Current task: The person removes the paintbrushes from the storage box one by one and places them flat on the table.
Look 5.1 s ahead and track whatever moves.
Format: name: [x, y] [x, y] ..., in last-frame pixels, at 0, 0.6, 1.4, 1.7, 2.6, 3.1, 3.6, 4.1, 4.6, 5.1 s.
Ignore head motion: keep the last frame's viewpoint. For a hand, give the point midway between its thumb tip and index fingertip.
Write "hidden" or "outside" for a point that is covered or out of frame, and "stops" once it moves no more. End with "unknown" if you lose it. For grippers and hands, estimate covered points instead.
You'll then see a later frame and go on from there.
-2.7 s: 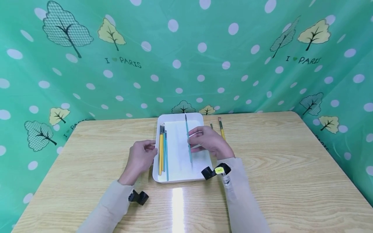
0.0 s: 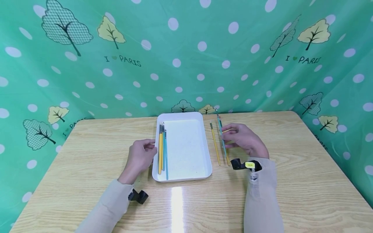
thin teal paintbrush: [221, 134] [228, 135] [232, 138] [233, 139] [233, 142] stops
right hand: [220, 135] [226, 136] [231, 140] [232, 142] [233, 146] [233, 142] [224, 134] [214, 133] [205, 132] [199, 133]

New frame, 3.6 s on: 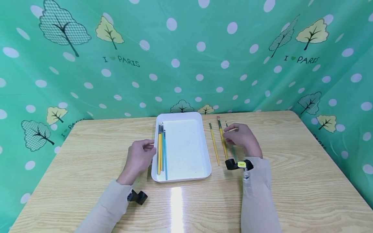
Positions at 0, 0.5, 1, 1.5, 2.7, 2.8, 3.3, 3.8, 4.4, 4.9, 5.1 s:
right hand: [223, 134] [213, 133] [204, 132] [198, 134] [181, 138] [180, 138] [172, 143] [165, 148] [160, 154] stops

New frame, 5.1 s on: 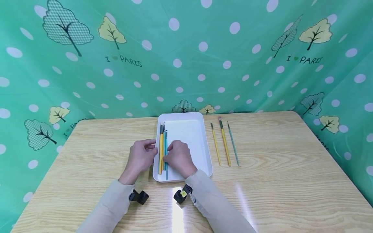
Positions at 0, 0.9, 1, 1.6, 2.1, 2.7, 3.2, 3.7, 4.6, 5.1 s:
long teal paintbrush: [167, 154] [169, 154] [170, 153] [175, 147] [179, 144] [184, 144] [189, 142] [195, 141] [204, 139] [208, 138]
right hand: [162, 156] [166, 158] [166, 156] [171, 147] [176, 144] [181, 144] [186, 143] [192, 141] [201, 138] [205, 137]

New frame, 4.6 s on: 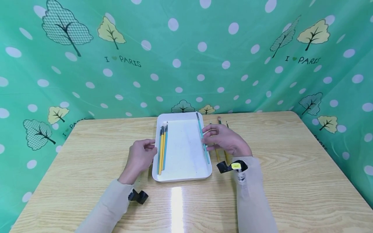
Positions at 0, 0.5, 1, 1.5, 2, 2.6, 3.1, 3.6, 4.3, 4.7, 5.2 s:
long teal paintbrush: [203, 139] [207, 138] [213, 136] [218, 136] [224, 137] [229, 138] [232, 138] [236, 138] [240, 140] [240, 141] [242, 143]
right hand: [200, 138] [204, 137] [211, 135] [216, 134] [222, 135] [226, 136] [230, 136] [234, 136] [238, 139] [239, 141] [241, 145]

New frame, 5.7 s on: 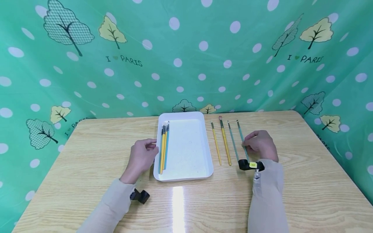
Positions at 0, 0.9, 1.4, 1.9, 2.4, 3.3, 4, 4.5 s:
right hand: [243, 144] [226, 137] [216, 133] [208, 132] [201, 133] [190, 135] [181, 140] [176, 143]

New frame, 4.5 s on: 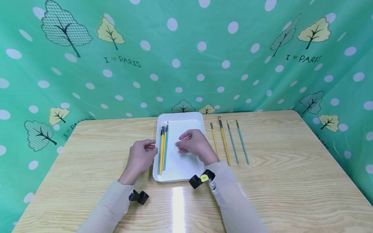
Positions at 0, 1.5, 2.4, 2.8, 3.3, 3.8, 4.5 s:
teal paintbrush with dark tip: [166, 147] [166, 147] [171, 148] [172, 147] [172, 143] [177, 139] [181, 139]
right hand: [175, 143] [164, 151] [169, 156] [170, 156] [170, 151] [174, 143] [178, 143]

